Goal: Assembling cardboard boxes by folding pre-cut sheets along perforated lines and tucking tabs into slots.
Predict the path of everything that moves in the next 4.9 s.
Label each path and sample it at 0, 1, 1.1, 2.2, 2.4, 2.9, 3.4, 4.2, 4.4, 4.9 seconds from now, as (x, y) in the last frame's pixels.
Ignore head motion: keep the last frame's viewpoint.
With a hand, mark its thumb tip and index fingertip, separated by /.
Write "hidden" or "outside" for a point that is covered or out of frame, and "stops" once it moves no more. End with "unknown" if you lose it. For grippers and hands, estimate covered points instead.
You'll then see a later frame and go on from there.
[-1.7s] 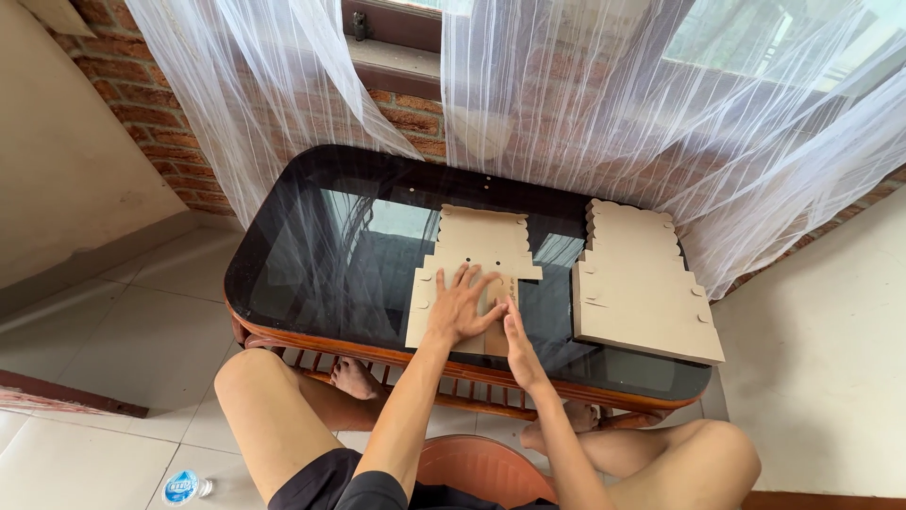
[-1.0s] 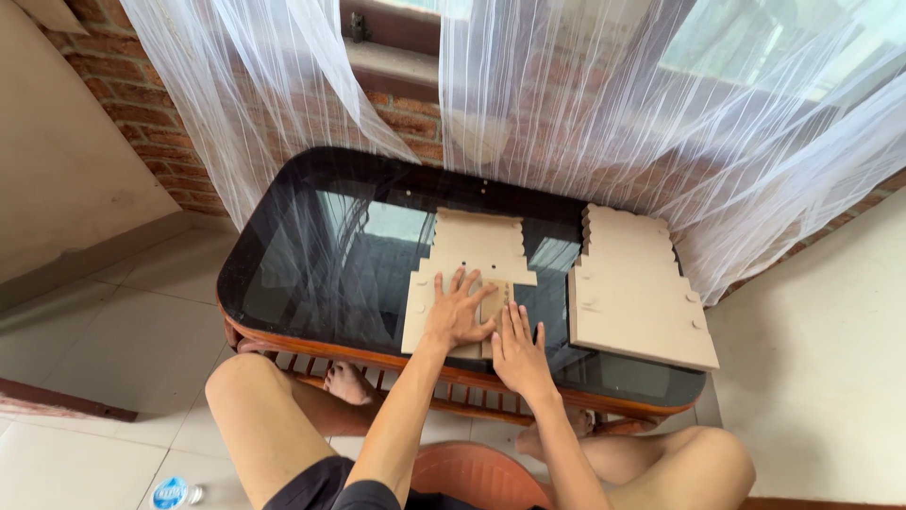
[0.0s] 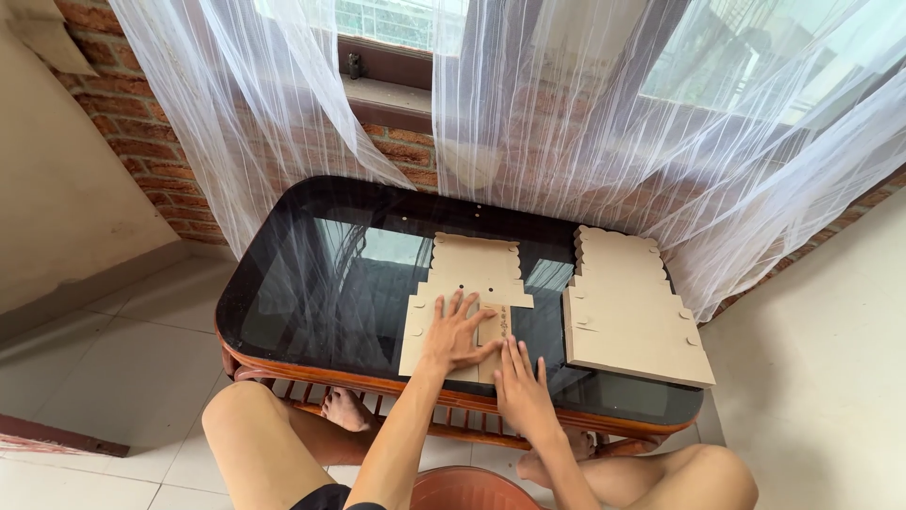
right hand: (495, 374)/(504, 342) (510, 331)/(525, 325) (513, 321)/(535, 314) (492, 294)/(502, 282) (493, 298)/(501, 285) (500, 318)/(503, 307) (508, 290)/(526, 278) (496, 284)/(497, 264) (490, 272)/(496, 255) (502, 261)/(499, 250)

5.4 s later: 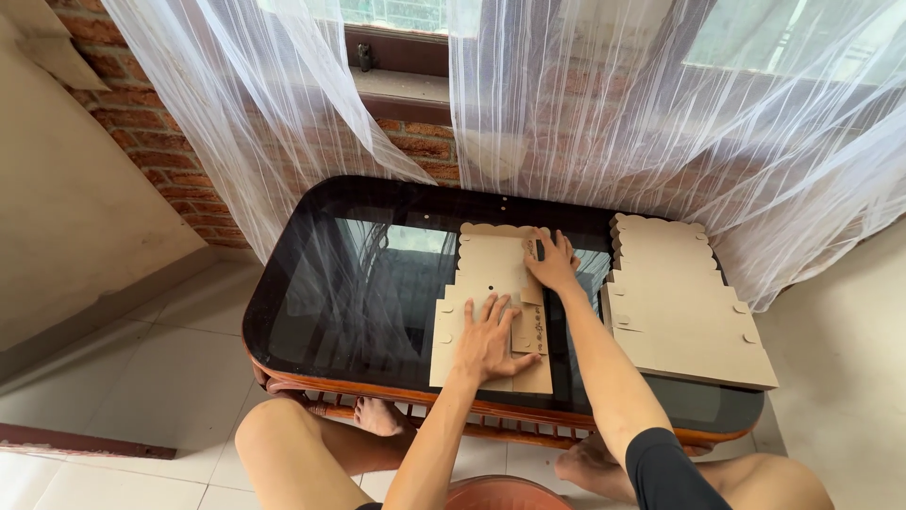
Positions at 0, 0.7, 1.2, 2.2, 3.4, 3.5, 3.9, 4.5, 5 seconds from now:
left hand: (539, 358)/(520, 312) (541, 358)/(520, 313) (539, 357)/(520, 311) (476, 309)/(486, 288) (487, 307)/(494, 294) (487, 307)/(493, 295) (489, 306)/(494, 294) (492, 307)/(499, 296) (454, 359)/(428, 338)
right hand: (529, 258)/(534, 228) (528, 259)/(523, 232) (522, 262)/(511, 233) (494, 316)/(514, 292) (502, 295)/(521, 273) (511, 288)/(536, 271) (517, 311)/(540, 289) (520, 333)/(545, 306) (524, 334)/(548, 305)

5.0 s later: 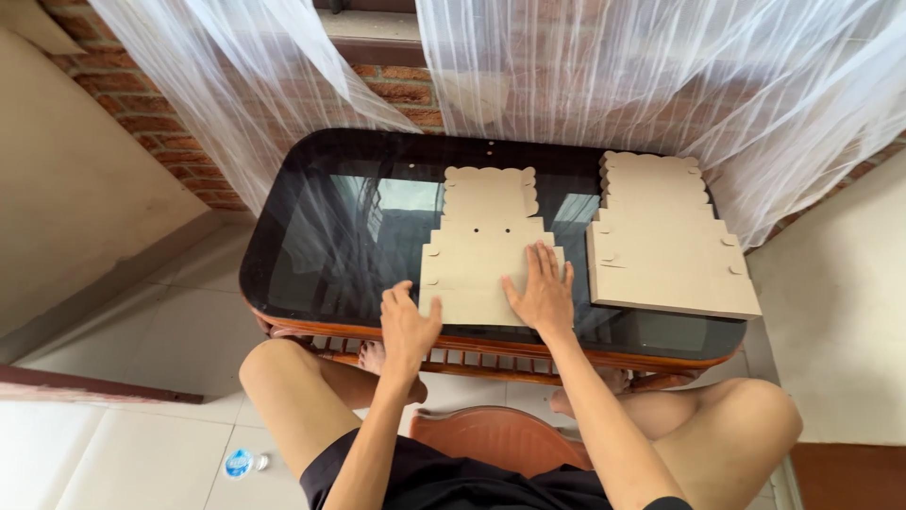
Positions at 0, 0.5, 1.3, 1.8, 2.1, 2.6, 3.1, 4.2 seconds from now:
left hand: (436, 303)/(411, 285) (437, 297)/(411, 285) (469, 317)/(460, 292) (451, 319)/(429, 301) (465, 303)/(430, 286) (451, 292)/(420, 284) (463, 299)/(433, 260) (508, 323)/(471, 292)
right hand: (502, 278)/(528, 250) (501, 276)/(526, 249) (485, 294)/(517, 252) (484, 296)/(517, 252) (487, 292)/(517, 253) (488, 290)/(517, 252) (488, 289)/(518, 252) (495, 280)/(518, 252)

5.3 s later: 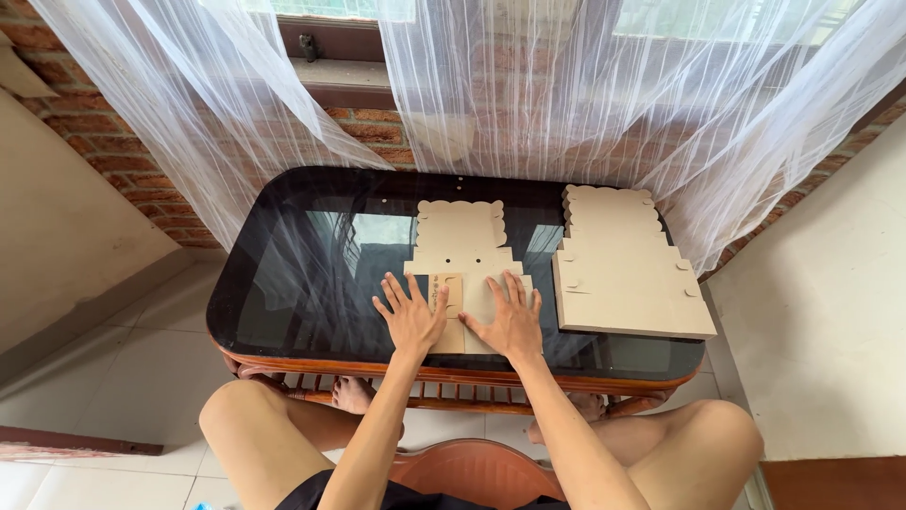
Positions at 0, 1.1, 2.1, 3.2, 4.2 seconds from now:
die-cut cardboard box sheet: (464, 275) (467, 275) (468, 275) (477, 293) (479, 295)
left hand: (448, 287)/(409, 277) (454, 301)/(440, 273) (437, 284)/(437, 278) (439, 289)/(415, 262) (446, 284)/(444, 271)
right hand: (460, 316)/(488, 280) (456, 315)/(486, 282) (464, 317)/(479, 284) (436, 287)/(449, 285) (429, 327)/(448, 288)

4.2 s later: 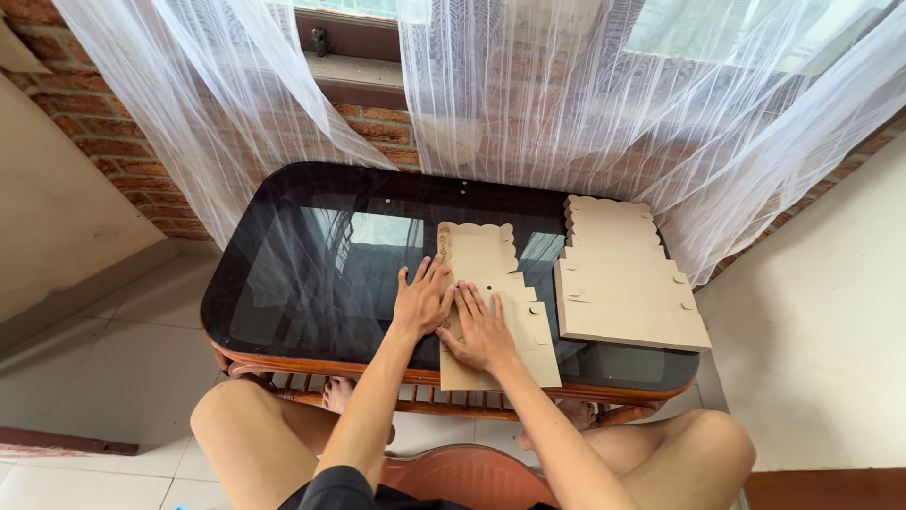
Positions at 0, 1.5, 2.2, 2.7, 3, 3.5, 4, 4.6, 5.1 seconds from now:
left hand: (451, 287)/(448, 275) (452, 294)/(445, 283) (453, 283)/(441, 258) (465, 267)/(443, 234) (469, 261)/(445, 232) (464, 295)/(445, 276) (525, 337)/(507, 313) (485, 314)/(477, 286) (472, 307)/(432, 280)
right hand: (434, 330)/(453, 291) (439, 329)/(454, 288) (438, 328)/(457, 290) (439, 326)/(457, 288) (440, 325)/(458, 289) (483, 293)/(490, 273) (545, 292)/(539, 280) (532, 289)/(529, 280) (525, 289)/(526, 279)

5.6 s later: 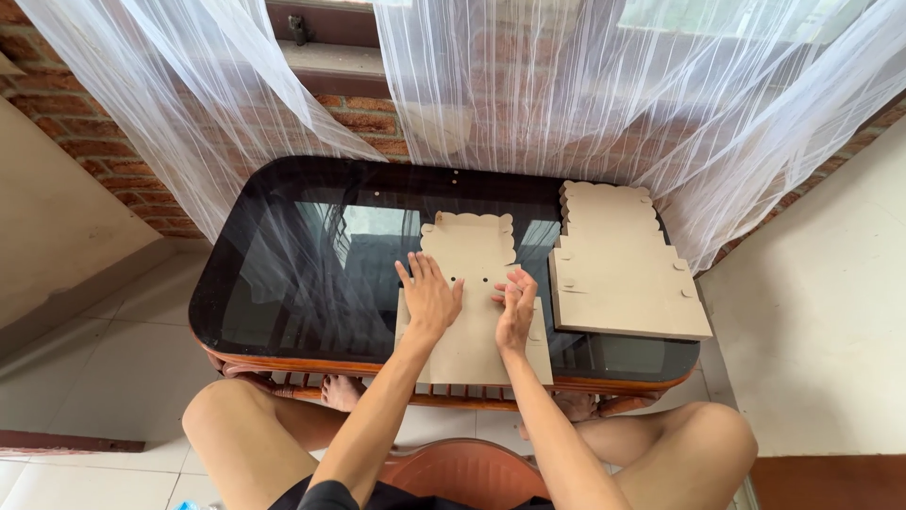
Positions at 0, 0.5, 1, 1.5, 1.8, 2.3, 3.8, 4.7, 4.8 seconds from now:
left hand: (463, 281)/(429, 259) (449, 253)/(430, 224) (489, 387)/(466, 330) (475, 381)/(461, 319) (475, 376)/(477, 332) (464, 320)/(454, 315) (402, 320)/(389, 285) (517, 345)/(496, 330) (517, 342)/(497, 330)
right hand: (512, 283)/(516, 271) (504, 285)/(509, 271) (483, 290)/(484, 284) (512, 302)/(509, 295) (513, 320)/(508, 324) (517, 315)/(517, 306) (508, 332)/(514, 295) (539, 315)/(531, 292) (544, 314)/(533, 293)

